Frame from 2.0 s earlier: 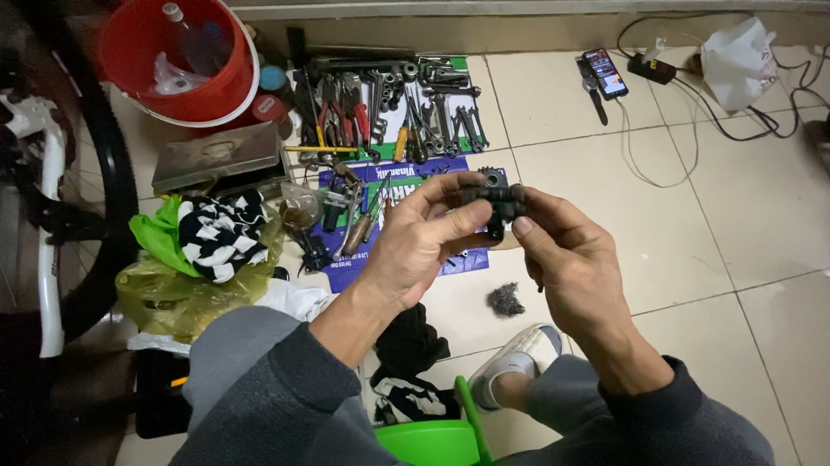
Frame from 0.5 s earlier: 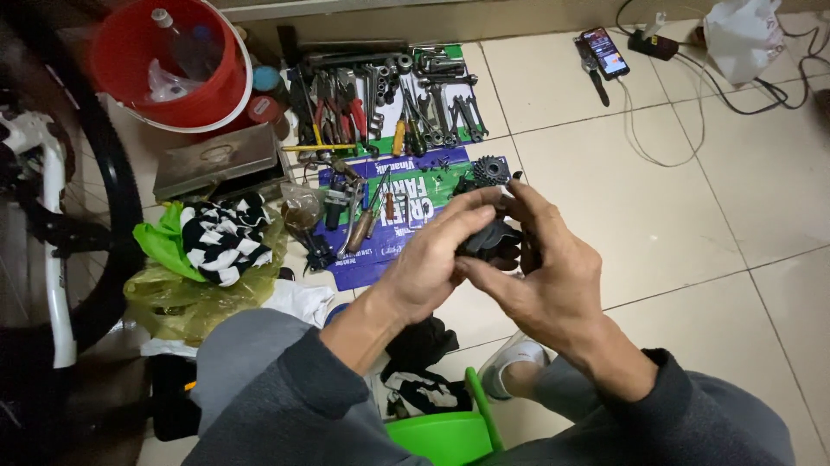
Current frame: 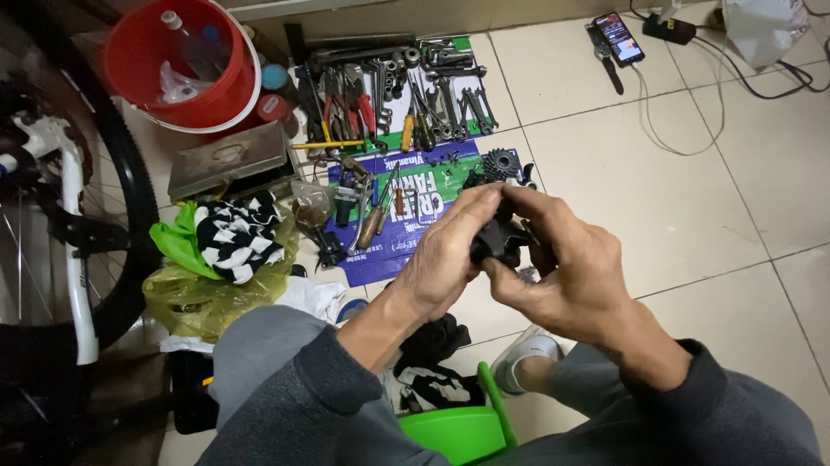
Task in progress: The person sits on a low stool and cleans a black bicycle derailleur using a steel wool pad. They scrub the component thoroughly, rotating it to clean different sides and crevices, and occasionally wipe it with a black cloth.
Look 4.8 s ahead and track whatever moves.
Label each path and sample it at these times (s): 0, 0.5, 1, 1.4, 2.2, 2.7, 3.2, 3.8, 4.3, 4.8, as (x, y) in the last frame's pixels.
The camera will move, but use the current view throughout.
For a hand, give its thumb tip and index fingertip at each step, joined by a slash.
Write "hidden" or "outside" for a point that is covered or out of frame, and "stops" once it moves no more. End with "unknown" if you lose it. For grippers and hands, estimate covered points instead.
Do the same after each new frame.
black bicycle derailleur: (497, 238) (492, 229) (491, 231) (497, 233) (497, 236) (475, 211) (429, 192) (367, 222) (398, 208) (442, 181)
left hand: (491, 196)/(517, 187) (484, 191)/(505, 180) (475, 190)/(506, 191) (487, 198)/(510, 188) (489, 199)/(504, 199) (511, 241)/(489, 167) (444, 176)/(443, 169) (381, 217)/(373, 210) (423, 204)/(413, 194) (458, 187)/(464, 179)
right hand: (494, 264)/(511, 188) (468, 254)/(515, 191) (488, 257)/(497, 186) (466, 265)/(506, 195) (477, 262)/(493, 196) (577, 204)/(554, 167) (486, 239)/(468, 237) (454, 249)/(456, 246) (452, 247)/(458, 244) (501, 151)/(489, 147)

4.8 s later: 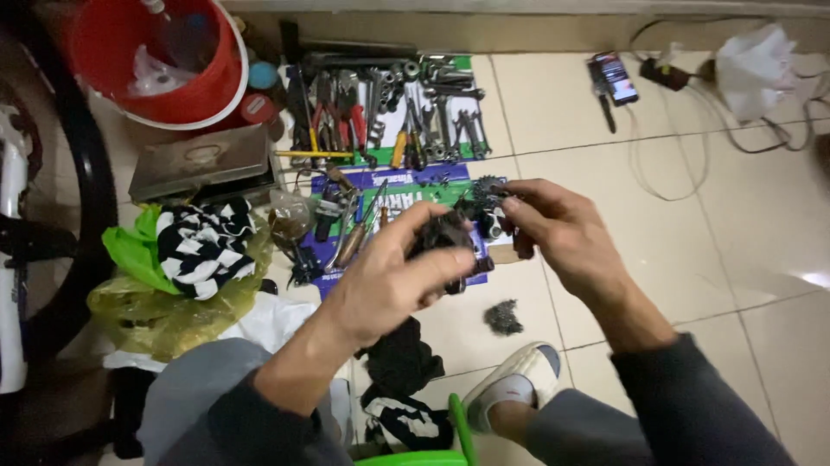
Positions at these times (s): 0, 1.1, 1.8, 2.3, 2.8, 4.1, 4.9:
black bicycle derailleur: (445, 243) (443, 296) (440, 304) (445, 299) (446, 289) (461, 268) (495, 259)
dark L-shaped hex key: (499, 195) (487, 285) (482, 293) (479, 294) (480, 296) (528, 250) hidden
left hand: (464, 257)/(468, 241) (467, 246)/(462, 287) (468, 257)/(466, 292) (467, 262)/(459, 293) (466, 271)/(459, 283) (443, 223)/(482, 252) (481, 267)/(477, 237)
right hand: (506, 204)/(492, 195) (503, 302)/(490, 287) (496, 301)/(490, 289) (491, 298)/(488, 292) (492, 297)/(480, 301) (548, 250)/(534, 247) (472, 286)/(520, 231)

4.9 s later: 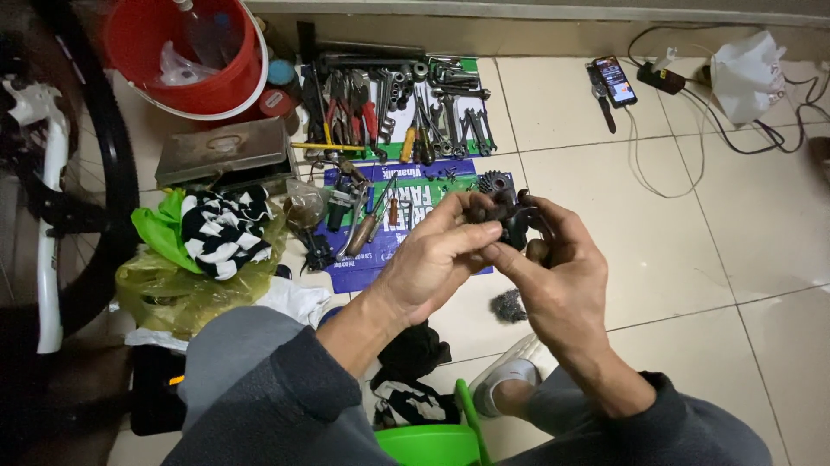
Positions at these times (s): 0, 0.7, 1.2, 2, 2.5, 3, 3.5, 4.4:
black bicycle derailleur: (507, 223) (510, 237) (496, 233) (497, 235) (493, 233) (491, 233) (493, 232) (500, 234)
dark L-shaped hex key: hidden hidden (531, 238) (535, 231) (525, 247) (535, 245) (526, 260) (528, 263)
left hand: (495, 226)/(491, 202) (491, 211)/(525, 205) (478, 199)/(511, 188) (481, 200)/(517, 202) (474, 195)/(511, 198) (476, 193)/(515, 201) (479, 196)/(512, 198) (486, 195)/(522, 197)
right hand: (486, 248)/(529, 200) (476, 258)/(529, 198) (477, 258)/(522, 204) (498, 246)/(518, 212) (473, 261)/(518, 208) (504, 241)/(517, 213) (484, 258)/(517, 209) (476, 268)/(529, 214)

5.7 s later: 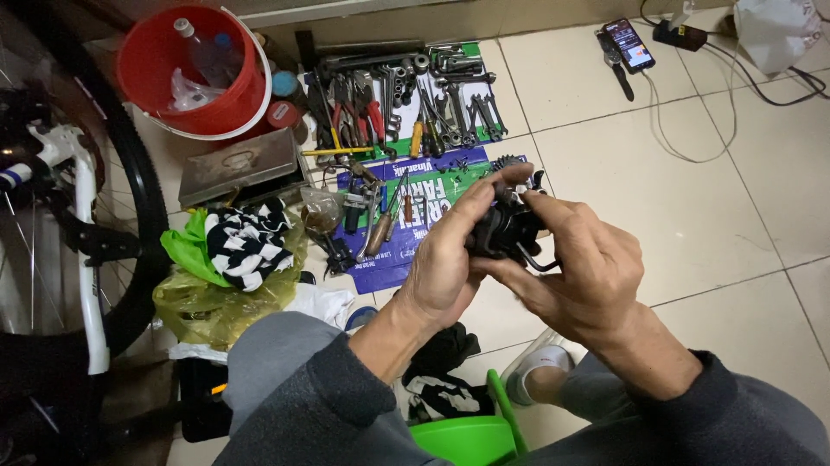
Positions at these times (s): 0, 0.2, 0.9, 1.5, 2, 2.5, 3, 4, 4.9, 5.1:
black bicycle derailleur: (503, 227) (514, 219) (473, 210) (499, 201) (483, 199) (414, 193) (391, 203) (419, 174) (482, 192) (490, 191)
dark L-shaped hex key: (537, 264) (540, 259) (558, 206) hidden hidden (469, 269) (465, 269) (458, 269) hidden hidden
left hand: (486, 191)/(527, 169) (503, 205)/(520, 204) (451, 182)/(481, 194) (470, 197)/(490, 186) (466, 185)/(491, 186) (389, 169)/(415, 156) (360, 176)/(394, 172) (388, 166)/(399, 149) (473, 178)/(475, 150) (469, 174)/(483, 140)
right hand: (478, 267)/(534, 196) (484, 257)/(532, 193) (548, 215)/(536, 194) (544, 210)/(535, 227) (529, 195)/(526, 191) (482, 249)/(479, 258) (451, 290)/(461, 275) (476, 274)/(475, 272) (462, 245)/(502, 151) (479, 234)/(519, 151)

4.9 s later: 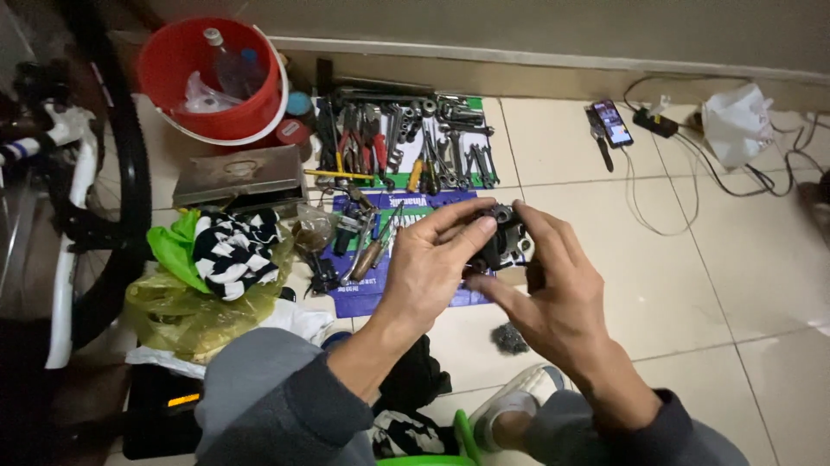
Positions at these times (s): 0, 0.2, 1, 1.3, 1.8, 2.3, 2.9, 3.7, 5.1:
black bicycle derailleur: (498, 238) (506, 239) (539, 261) (544, 266) (548, 276) (551, 279) (547, 289) (533, 274) (516, 288)
left hand: (492, 225)/(495, 200) (492, 221)/(503, 192) (532, 249)/(535, 230) (537, 251)/(526, 233) (541, 247)/(522, 263) (539, 244)/(521, 260) (540, 249)/(514, 271) (525, 234)/(528, 247) (518, 237)/(511, 273)
right hand: (472, 284)/(521, 205) (490, 277)/(537, 207) (520, 305)/(553, 235) (527, 307)/(542, 242) (548, 303)/(557, 270) (537, 326)/(566, 272) (534, 331)/(565, 288) (528, 308)/(531, 272) (518, 309)/(532, 263)

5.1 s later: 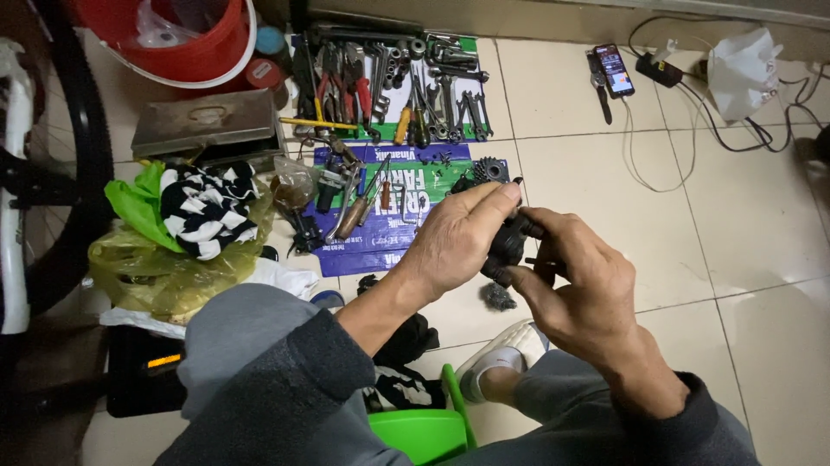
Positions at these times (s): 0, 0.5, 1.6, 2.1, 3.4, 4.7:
black bicycle derailleur: (507, 243) (504, 247) (497, 248) (495, 244) (425, 175) (377, 186)
dark L-shaped hex key: (534, 263) (533, 268) (528, 272) (527, 266) (489, 256) hidden
left hand: (511, 187)/(502, 228) (518, 191)/(505, 233) (517, 188)/(521, 225) (514, 189)/(524, 215) (420, 133)/(440, 150) (355, 156)/(357, 151)
right hand: (508, 266)/(526, 216) (497, 270)/(528, 223) (505, 261)/(527, 229) (481, 278)/(525, 213) (493, 224)/(480, 210) (443, 242)/(448, 248)

